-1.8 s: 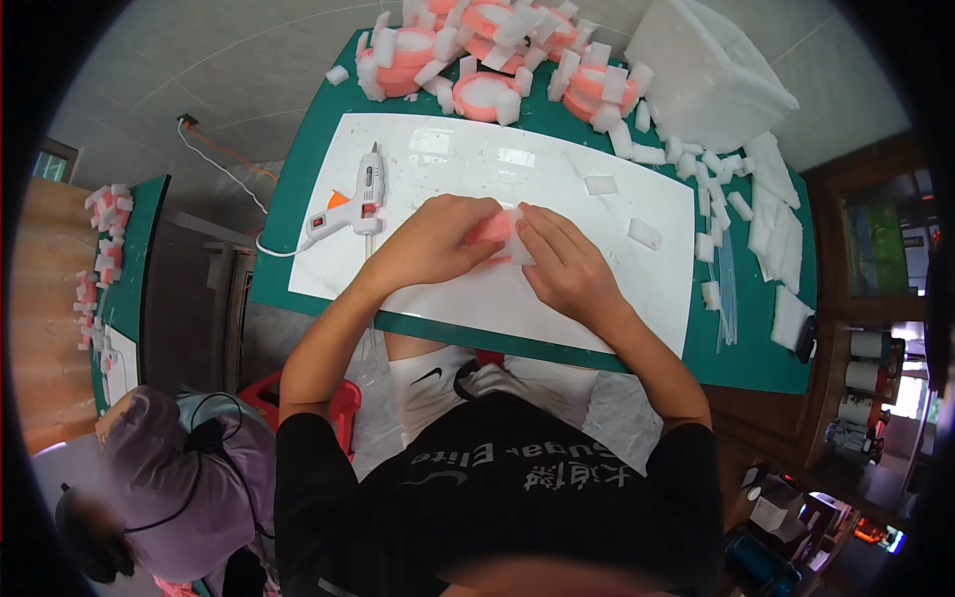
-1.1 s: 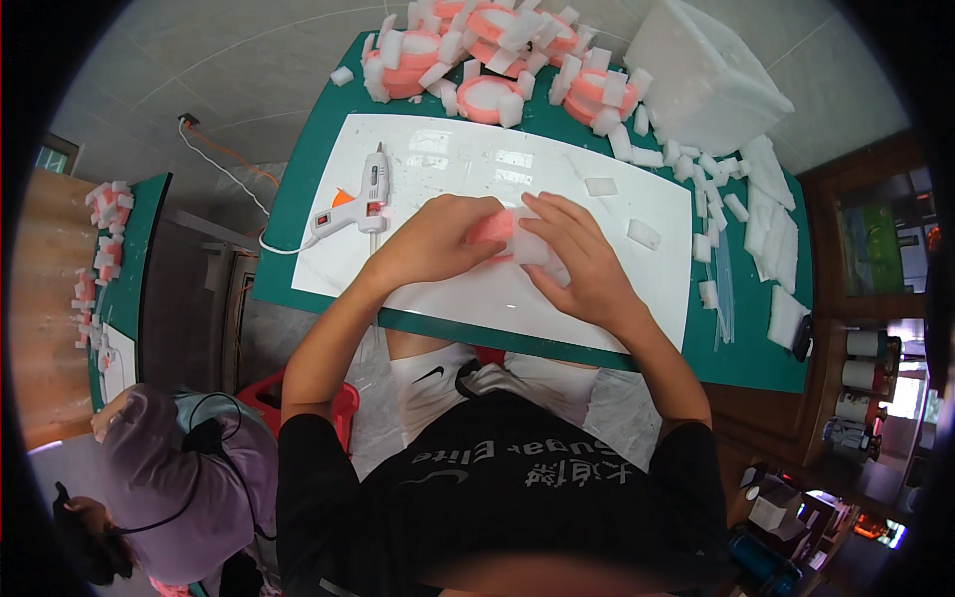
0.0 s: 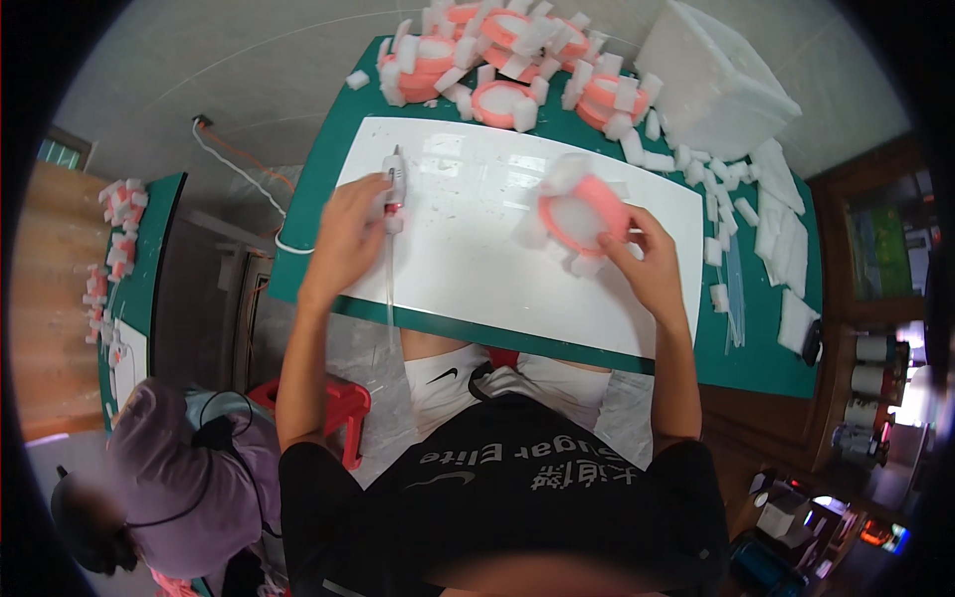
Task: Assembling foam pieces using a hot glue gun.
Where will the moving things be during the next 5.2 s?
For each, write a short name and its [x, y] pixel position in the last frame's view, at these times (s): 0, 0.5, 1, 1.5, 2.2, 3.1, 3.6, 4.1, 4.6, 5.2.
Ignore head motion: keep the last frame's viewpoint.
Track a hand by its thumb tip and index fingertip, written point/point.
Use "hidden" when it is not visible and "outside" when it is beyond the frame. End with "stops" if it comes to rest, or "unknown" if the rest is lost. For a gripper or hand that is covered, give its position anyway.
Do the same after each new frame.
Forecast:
pink foam ring with white tabs: [580, 213] [549, 214] [543, 214] [531, 215] [528, 217] [531, 215] [535, 218] [529, 213] [558, 241] [611, 219]
white hot glue gun: [392, 199] [392, 200] [380, 195] [469, 261] [459, 258] [383, 202] stops
left hand: [383, 222]/[395, 186] [361, 230]/[370, 194] [362, 224]/[366, 192] [459, 282]/[452, 266] [453, 277]/[433, 270] [361, 233]/[363, 198] [514, 229]/[525, 192] [391, 203]/[348, 130] [189, 342]/[169, 300] [204, 379]/[211, 324]
right hand: [602, 238]/[609, 208] [570, 239]/[575, 185] [562, 236]/[567, 191] [550, 236]/[561, 207] [550, 240]/[560, 209] [553, 240]/[562, 208] [596, 218]/[597, 171] [603, 214]/[618, 172] [571, 262]/[614, 187] [608, 240]/[633, 179]

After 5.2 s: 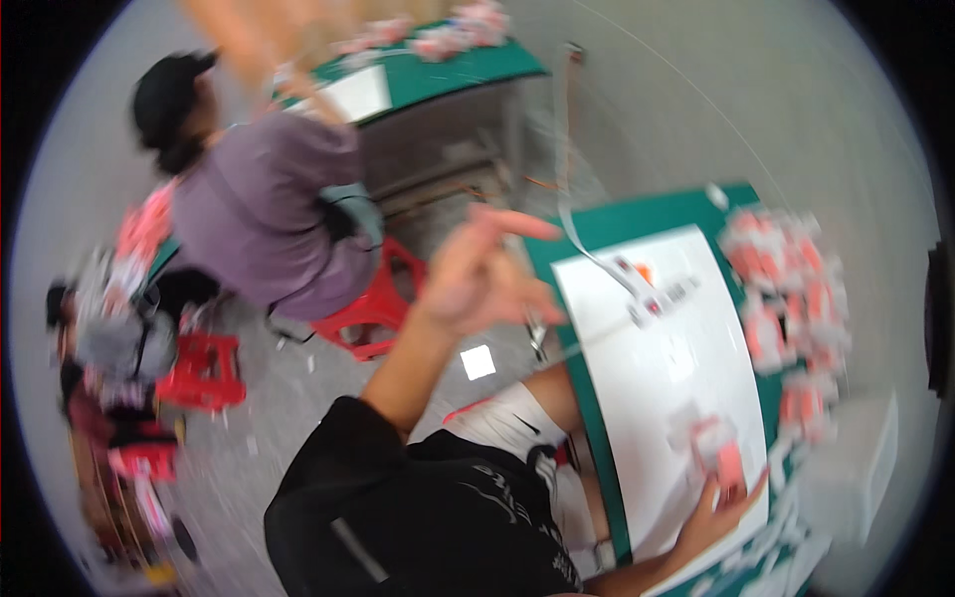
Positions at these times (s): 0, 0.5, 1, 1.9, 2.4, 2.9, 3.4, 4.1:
pink foam ring with white tabs: [725, 464] [701, 442] [699, 440] [706, 436] [694, 422] [689, 427] [697, 419] [711, 411]
left hand: [458, 220]/[522, 207] [381, 244]/[382, 179] [413, 206]/[417, 213] [491, 214]/[527, 216] [666, 365]/[683, 354] [668, 397]/[687, 392] [618, 259]/[638, 265] [686, 375]/[715, 347]
right hand: [714, 474]/[765, 460] [705, 459]/[757, 446] [705, 459]/[753, 443] [708, 457]/[751, 439] [704, 450]/[741, 429] [698, 450]/[735, 427] [704, 448]/[741, 427] [720, 438]/[744, 427]

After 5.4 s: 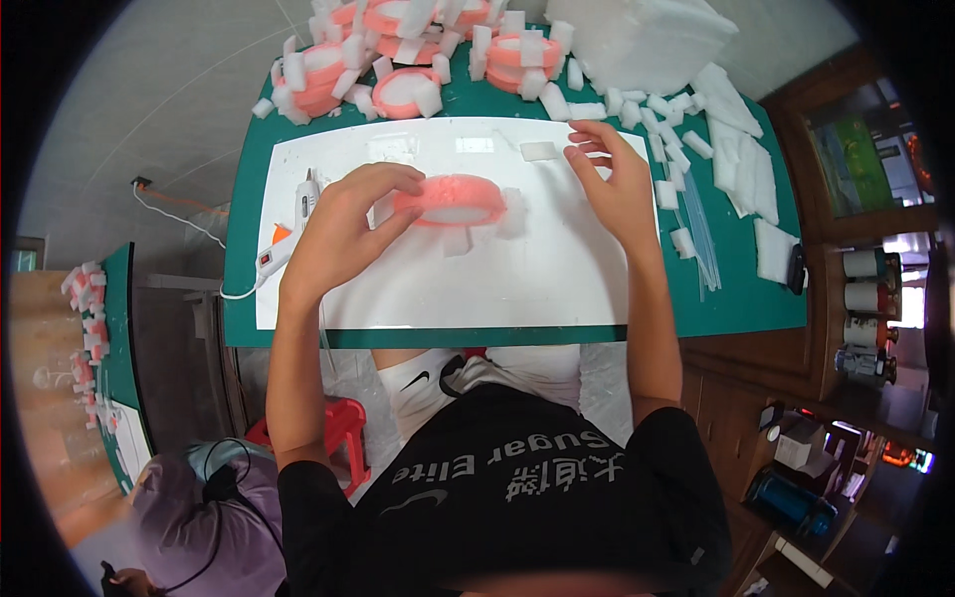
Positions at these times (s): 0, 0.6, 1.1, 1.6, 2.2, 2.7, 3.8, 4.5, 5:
pink foam ring with white tabs: [451, 200] [446, 205] [439, 202] [437, 200] [433, 203] [431, 183] [440, 206] outside [525, 13]
small white foam block: [539, 151] [544, 145] [463, 194] [460, 189] [454, 191] [425, 158] [497, 152] hidden hidden
left hand: [413, 211]/[412, 190] [418, 211]/[422, 187] [427, 212]/[430, 182] [426, 211]/[433, 184] [429, 212]/[437, 182] [394, 183]/[392, 153] [376, 205]/[385, 178] outside outside/[476, 0]
right hand: [558, 162]/[562, 130] [555, 152]/[548, 135] [482, 220]/[463, 191] [471, 217]/[461, 195] [466, 209]/[457, 192] [558, 222]/[593, 182] [528, 196]/[515, 160] [541, 255]/[545, 219] [531, 265]/[546, 215]

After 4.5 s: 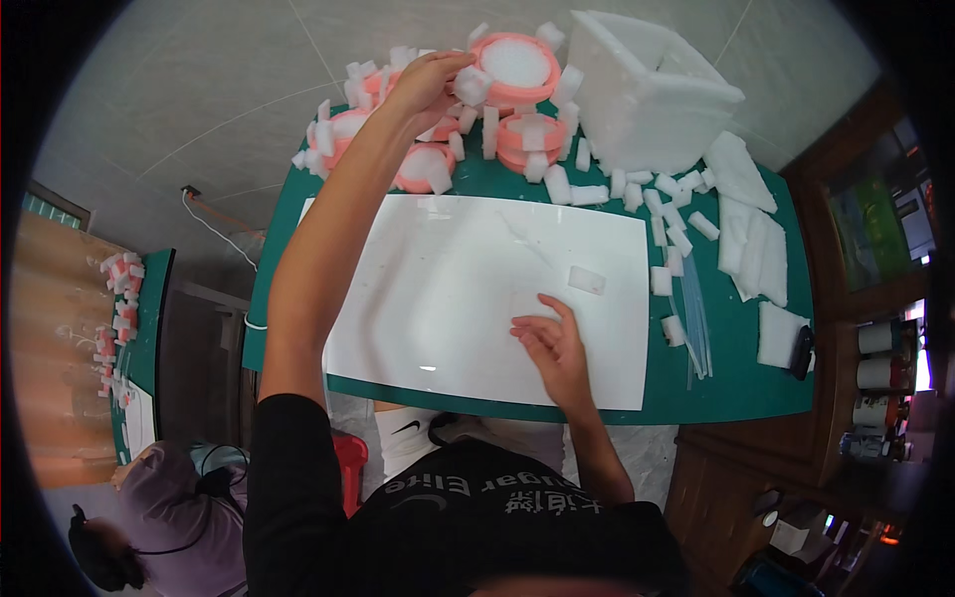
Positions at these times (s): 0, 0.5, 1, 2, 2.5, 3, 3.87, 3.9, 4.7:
pink foam ring with white tabs: [515, 69] [533, 94] stops
left hand: [468, 55]/[474, 56] [490, 71]/[494, 78] [387, 76]/[394, 62] [366, 502]/[446, 466] [279, 413]/[291, 424] [234, 385]/[257, 402] [256, 452]/[275, 450] [258, 461]/[276, 459] [298, 494]/[300, 494]
right hand: [527, 334]/[537, 300] [517, 342]/[536, 297] [521, 339]/[536, 296] [521, 333]/[531, 297] [513, 341]/[520, 312] [512, 334]/[513, 317] [530, 320]/[527, 307] [530, 320]/[527, 307] [521, 305]/[519, 293]

